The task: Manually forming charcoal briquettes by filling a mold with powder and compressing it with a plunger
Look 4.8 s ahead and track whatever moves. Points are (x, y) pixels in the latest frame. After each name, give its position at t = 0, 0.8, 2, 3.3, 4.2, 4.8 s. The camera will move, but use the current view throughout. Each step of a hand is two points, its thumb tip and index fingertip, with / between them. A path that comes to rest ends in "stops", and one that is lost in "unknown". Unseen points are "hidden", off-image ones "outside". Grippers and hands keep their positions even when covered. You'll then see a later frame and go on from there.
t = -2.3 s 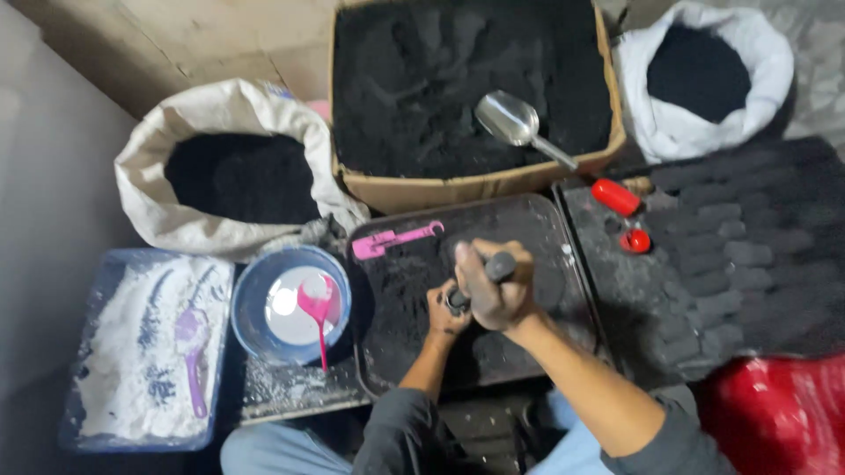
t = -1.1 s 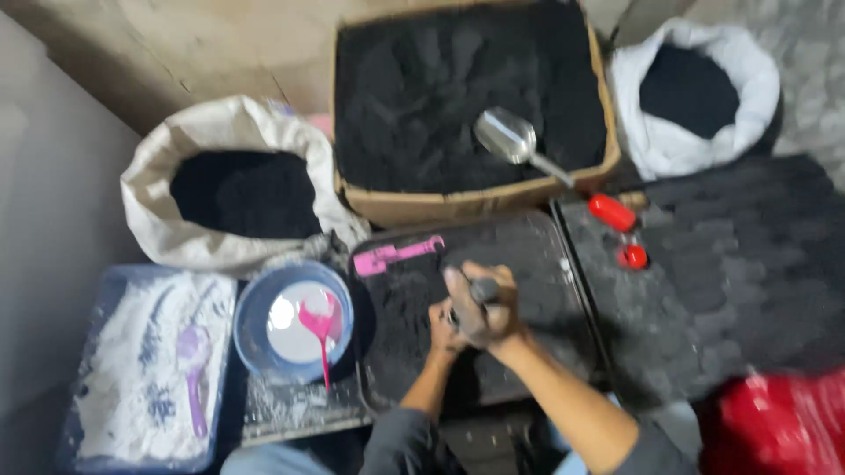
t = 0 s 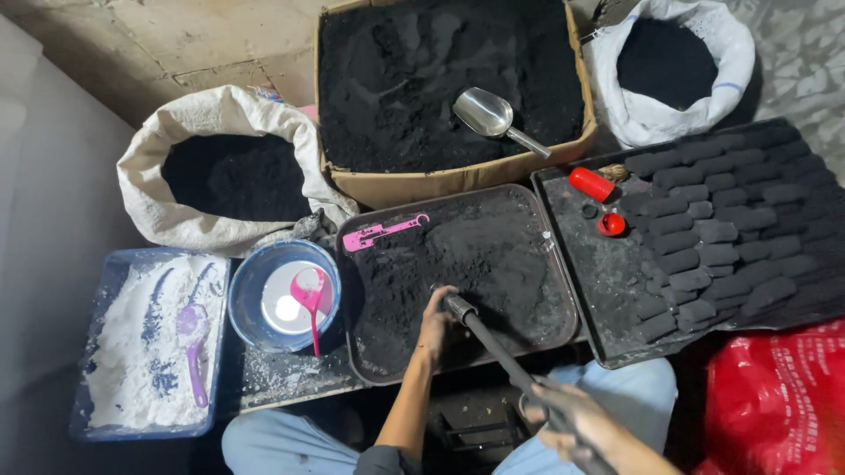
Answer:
metal tube mold: (456, 306) (459, 292) (460, 294) (438, 315) (394, 285) (393, 285)
dark plunger rod: (522, 379) (494, 393) (494, 393) hidden (526, 266) (530, 271)
left hand: (455, 322)/(458, 291) (466, 289)/(459, 280) (466, 292)/(461, 283) (445, 310)/(430, 304) (405, 303)/(378, 279) (407, 322)/(380, 298)
right hand: (537, 387)/(528, 386) (506, 429)/(504, 404) (503, 426)/(502, 401) unknown

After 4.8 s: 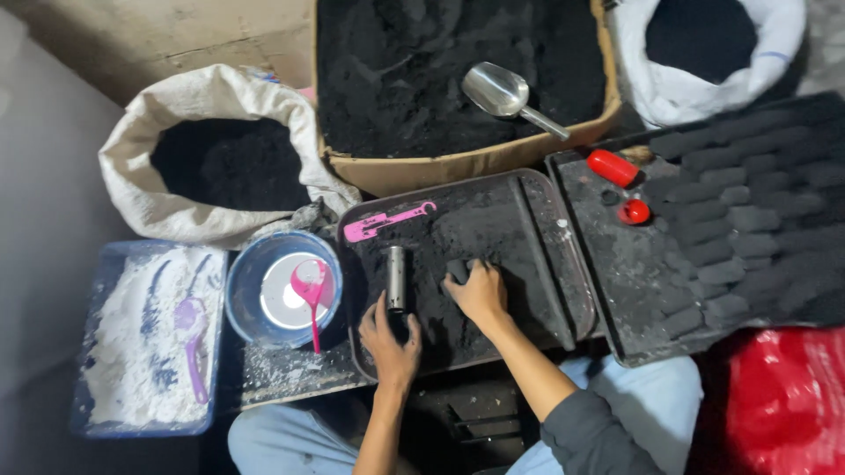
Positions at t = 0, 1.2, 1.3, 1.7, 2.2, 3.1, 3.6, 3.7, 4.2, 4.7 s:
cylindrical charcoal briquette: (458, 272) (648, 286) (649, 288) (658, 290) (661, 290) stops
left hand: (411, 319)/(383, 294) (466, 330)/(447, 301) (466, 331)/(448, 302) (467, 331)/(450, 302) (430, 331)/(411, 304) (424, 330)/(405, 305) (414, 323)/(382, 300) (413, 317)/(384, 294) (391, 296)/(355, 278) (420, 298)/(396, 281)
right hand: (449, 279)/(469, 271) (674, 290)/(649, 281) (681, 288)/(654, 284) (681, 293)/(663, 294) (651, 322)/(670, 304) (640, 322)/(669, 304) (457, 340)/(486, 283) (446, 339)/(474, 280) (421, 316)/(420, 294) (438, 286)/(434, 264)

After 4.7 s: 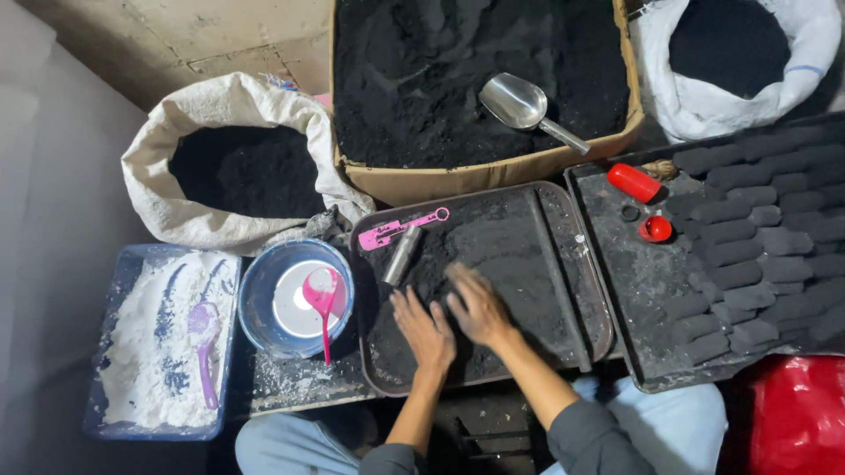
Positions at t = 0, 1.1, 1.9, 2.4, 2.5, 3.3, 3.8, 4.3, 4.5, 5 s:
metal tube mold: (401, 256) (401, 256) (408, 247) (392, 251) (383, 274) (377, 317) (368, 329) (394, 332) stops
left hand: (432, 305)/(408, 288) (422, 291)/(418, 270) (408, 266)/(395, 246) (404, 265)/(385, 243) (397, 279)/(377, 256) (389, 325)/(369, 302) (383, 336)/(362, 316) (407, 340)/(387, 317) stops
right hand: (451, 294)/(447, 272) (444, 257)/(442, 244) (432, 316)/(428, 285) (453, 294)/(461, 290) (464, 279)/(477, 280) (424, 303)/(418, 277) (386, 358)/(368, 333) (454, 292)/(459, 259) (426, 360)/(406, 324) (476, 297)/(463, 268)

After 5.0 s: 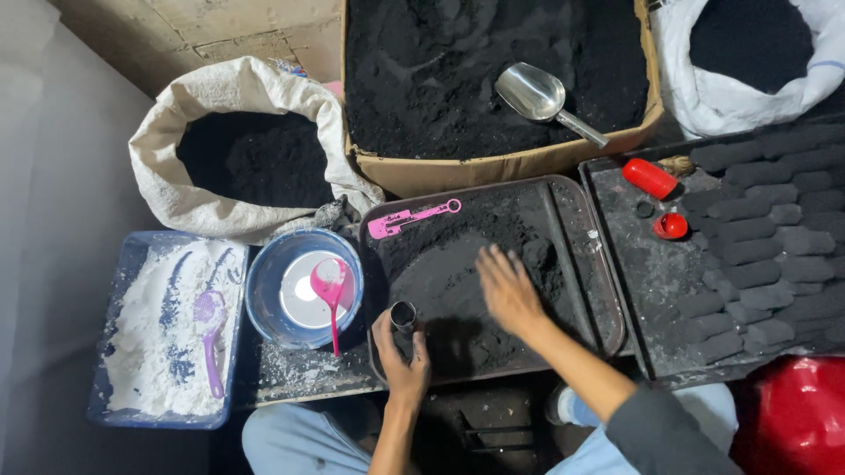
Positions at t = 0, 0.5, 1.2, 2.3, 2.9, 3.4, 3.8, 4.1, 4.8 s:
metal tube mold: (403, 326) (412, 324) (430, 291) (433, 296) (434, 270) (442, 281) (473, 289) (477, 292) (455, 299)
left hand: (416, 331)/(396, 308) (423, 329)/(405, 307) (447, 283)/(433, 280) (444, 282)/(442, 291) (446, 292)/(435, 260) (460, 296)/(446, 269) (493, 284)/(484, 285) (492, 293)/(480, 289) (475, 288)/(464, 297)
right hand: (487, 293)/(474, 264) (481, 281)/(483, 250) (500, 259)/(511, 257) (545, 231)/(531, 248) (540, 244)/(530, 262) (532, 247)/(525, 265) (538, 239)/(529, 266) (525, 232)/(514, 267) (452, 260)/(442, 282)

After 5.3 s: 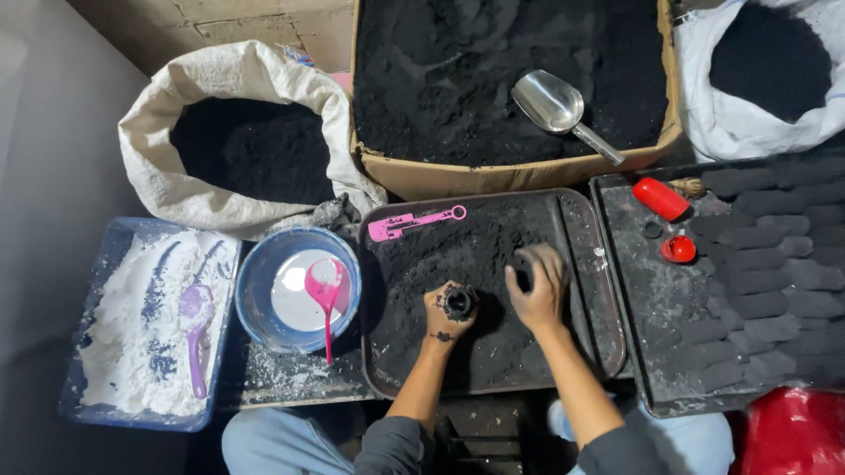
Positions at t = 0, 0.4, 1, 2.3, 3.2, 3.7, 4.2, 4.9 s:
right hand: (506, 267)/(516, 251) (484, 287)/(487, 283) (464, 259)/(458, 297) (528, 239)/(510, 267) (433, 318)/(442, 281) (468, 267)/(467, 266) (470, 275)/(477, 264) (483, 291)/(480, 279)

